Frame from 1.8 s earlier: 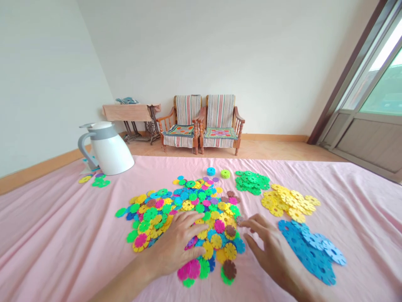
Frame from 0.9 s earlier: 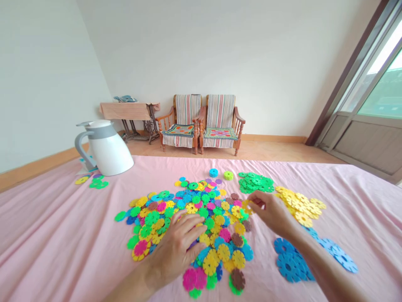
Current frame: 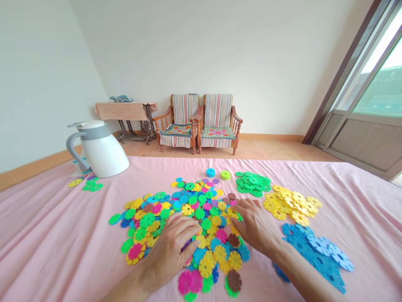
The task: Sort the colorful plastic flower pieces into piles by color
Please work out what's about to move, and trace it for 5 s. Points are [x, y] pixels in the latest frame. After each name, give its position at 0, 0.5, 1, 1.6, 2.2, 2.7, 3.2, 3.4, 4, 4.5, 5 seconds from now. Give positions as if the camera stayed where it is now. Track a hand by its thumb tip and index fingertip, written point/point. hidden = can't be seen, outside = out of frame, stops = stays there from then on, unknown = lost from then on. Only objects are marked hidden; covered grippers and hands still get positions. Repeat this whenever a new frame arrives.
yellow flower piece: [233, 213] [285, 193] hidden hidden hidden hidden hidden hidden hidden hidden hidden
yellow flower piece: hidden hidden hidden [228, 216] [275, 197] hidden hidden hidden hidden hidden hidden
left hand: [198, 241]/[205, 232] [199, 241]/[205, 233] [199, 241]/[205, 232] [199, 241]/[205, 233] [198, 242]/[204, 235] [198, 240]/[204, 234] [197, 243]/[209, 242] [200, 248]/[212, 247] [199, 244]/[206, 242] stops
right hand: [234, 217]/[231, 214] [286, 189]/[282, 193] [237, 219]/[229, 220] [230, 222]/[223, 213] [268, 194]/[269, 194] [247, 203]/[240, 199] [235, 232]/[230, 238] [229, 224]/[222, 219] [226, 212]/[222, 217] [217, 208]/[218, 198] [217, 209]/[218, 201]

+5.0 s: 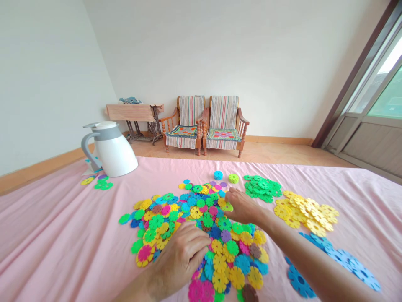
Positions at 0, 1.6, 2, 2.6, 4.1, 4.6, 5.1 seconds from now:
lime green flower piece: [226, 206] [234, 175] [230, 188] [229, 188] [234, 177] stops
left hand: [208, 246]/[217, 247] [211, 257]/[215, 239] unknown
right hand: [226, 213]/[227, 205] [233, 176]/[235, 176] [236, 176]/[235, 179] [225, 187]/[231, 188] [233, 178]/[234, 175] [233, 181]/[229, 173] [232, 182]/[227, 181]

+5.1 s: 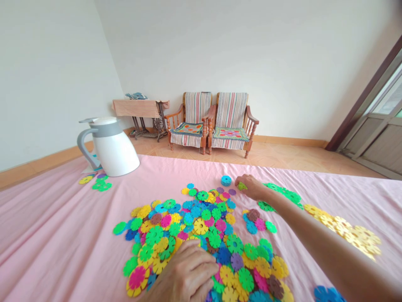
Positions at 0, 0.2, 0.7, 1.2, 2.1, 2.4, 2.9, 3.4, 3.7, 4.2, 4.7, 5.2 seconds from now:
yellow flower piece: [200, 226] [200, 226] [200, 226] [200, 226] [221, 228] [224, 239] [248, 260] [333, 235] hidden hidden hidden hidden
green flower piece: hidden hidden hidden [209, 205] [209, 205] [209, 205] [209, 205] [209, 205] [209, 205] [209, 205] [209, 205] [230, 201]
right hand: [242, 189]/[236, 188] [240, 189]/[235, 182] [209, 205]/[203, 197] [234, 254]/[219, 248] [267, 291]/[259, 301] [269, 292]/[261, 301] [272, 289]/[263, 285] [319, 232]/[314, 229] [345, 224]/[342, 217] [330, 229]/[322, 221] [318, 234]/[308, 228] [317, 234]/[306, 232]

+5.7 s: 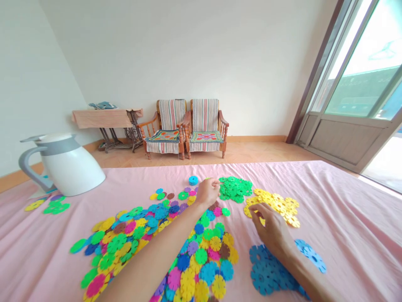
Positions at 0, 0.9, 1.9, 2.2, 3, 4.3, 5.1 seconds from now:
light blue flower piece: hidden hidden hidden hidden hidden [147, 222] [185, 180]
left hand: [220, 186]/[221, 184] [184, 197]/[184, 202] [209, 206]/[215, 205] [157, 222]/[163, 214] [155, 216]/[164, 211] [150, 230]/[155, 220] [187, 185]/[186, 180]

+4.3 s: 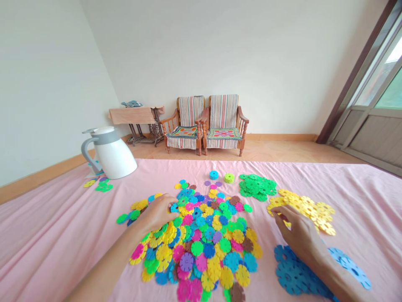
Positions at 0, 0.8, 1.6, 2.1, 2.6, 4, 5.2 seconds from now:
light blue flower piece: [175, 206] [207, 172] [215, 172] stops
large teal blue flower piece: hidden hidden hidden hidden [178, 191] [267, 220] hidden
left hand: [177, 213]/[180, 206] [208, 178]/[207, 173] [214, 174]/[212, 169] [176, 200]/[187, 192] [182, 196]/[187, 191] [226, 223]/[232, 224] [191, 191]/[195, 191]
right hand: [275, 214]/[270, 214] [274, 215]/[268, 216] [272, 215]/[266, 217] [271, 217]/[266, 216] [270, 218]/[266, 217] [271, 220]/[265, 220] [278, 223]/[275, 226]

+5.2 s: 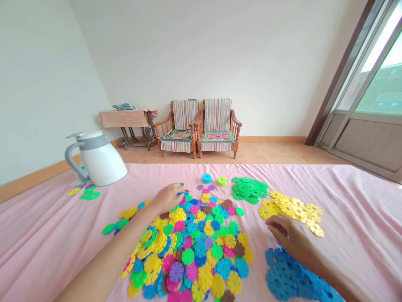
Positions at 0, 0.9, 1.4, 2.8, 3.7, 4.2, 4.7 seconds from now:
left hand: [183, 196]/[188, 196] [224, 219]/[224, 221] [226, 223]/[233, 222] [191, 204]/[193, 207] [182, 207]/[183, 207] [182, 221]/[186, 211] [183, 217]/[184, 210]
right hand: [270, 226]/[267, 229] [270, 223]/[268, 227] [271, 222]/[269, 225] [264, 225]/[260, 226] [307, 204]/[307, 200] unknown

